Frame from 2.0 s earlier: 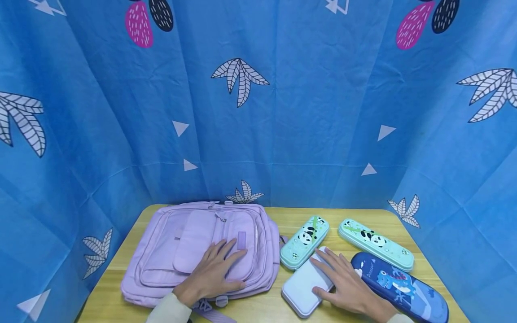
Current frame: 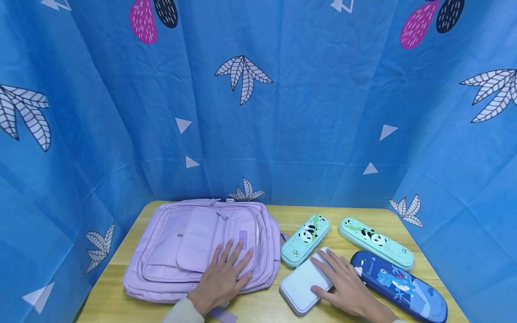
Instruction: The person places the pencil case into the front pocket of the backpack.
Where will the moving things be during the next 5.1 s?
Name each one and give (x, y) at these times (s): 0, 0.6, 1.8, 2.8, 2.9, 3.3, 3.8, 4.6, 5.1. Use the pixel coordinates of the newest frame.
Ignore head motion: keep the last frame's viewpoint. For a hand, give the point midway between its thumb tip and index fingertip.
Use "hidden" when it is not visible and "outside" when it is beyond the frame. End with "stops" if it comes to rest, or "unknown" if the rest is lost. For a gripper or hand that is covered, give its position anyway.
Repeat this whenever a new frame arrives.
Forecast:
left hand: (253, 260) (252, 259) (245, 250) (246, 255) (246, 255) (248, 253) (247, 253) (230, 233) (205, 228)

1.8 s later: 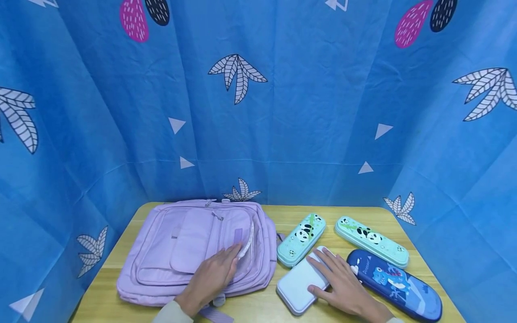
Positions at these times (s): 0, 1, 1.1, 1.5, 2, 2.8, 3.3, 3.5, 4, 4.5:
left hand: (241, 251) (242, 256) (242, 256) (244, 254) (243, 254) (225, 234) (200, 229) (195, 231) (208, 227) (217, 226)

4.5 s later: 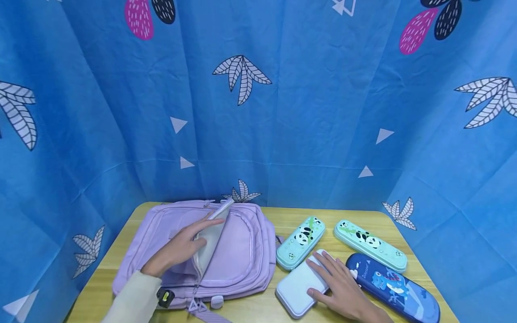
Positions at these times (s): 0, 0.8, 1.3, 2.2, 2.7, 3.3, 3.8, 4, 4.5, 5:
right hand: (308, 272) (308, 271) (310, 271) (311, 269) (314, 276) (316, 279) (318, 280) (318, 280) (320, 274) (321, 271)

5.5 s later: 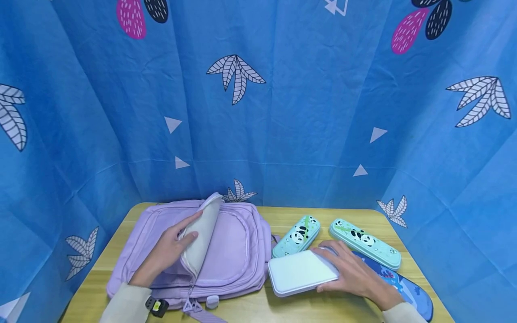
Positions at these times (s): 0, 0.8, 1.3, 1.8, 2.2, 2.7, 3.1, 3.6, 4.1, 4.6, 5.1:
plain pale blue pencil case: (304, 272) (295, 260) (284, 255) (279, 252) (266, 252) (250, 257) (244, 256) (235, 258) stops
right hand: (315, 267) (304, 257) (294, 252) (289, 250) (276, 250) (263, 254) (257, 254) (248, 256) (248, 257) (257, 258) (261, 259)

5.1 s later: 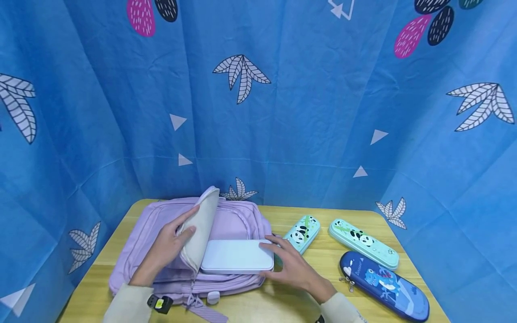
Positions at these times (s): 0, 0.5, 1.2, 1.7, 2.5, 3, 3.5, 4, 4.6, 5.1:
plain pale blue pencil case: (237, 257) (236, 257) (229, 255) (222, 256) (218, 257) (215, 256) (211, 256) stops
right hand: (262, 257) (262, 257) (252, 257) (246, 257) (241, 258) (239, 258) (234, 258) (233, 259) (238, 258) (238, 258)

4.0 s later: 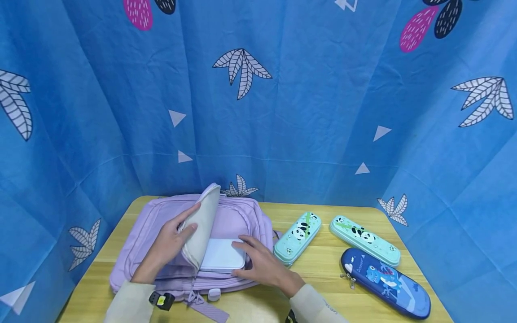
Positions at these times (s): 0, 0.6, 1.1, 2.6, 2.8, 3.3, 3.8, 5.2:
right hand: (234, 256) (239, 255) (239, 256) (229, 257) (233, 256) (235, 255) (231, 256) (218, 255)

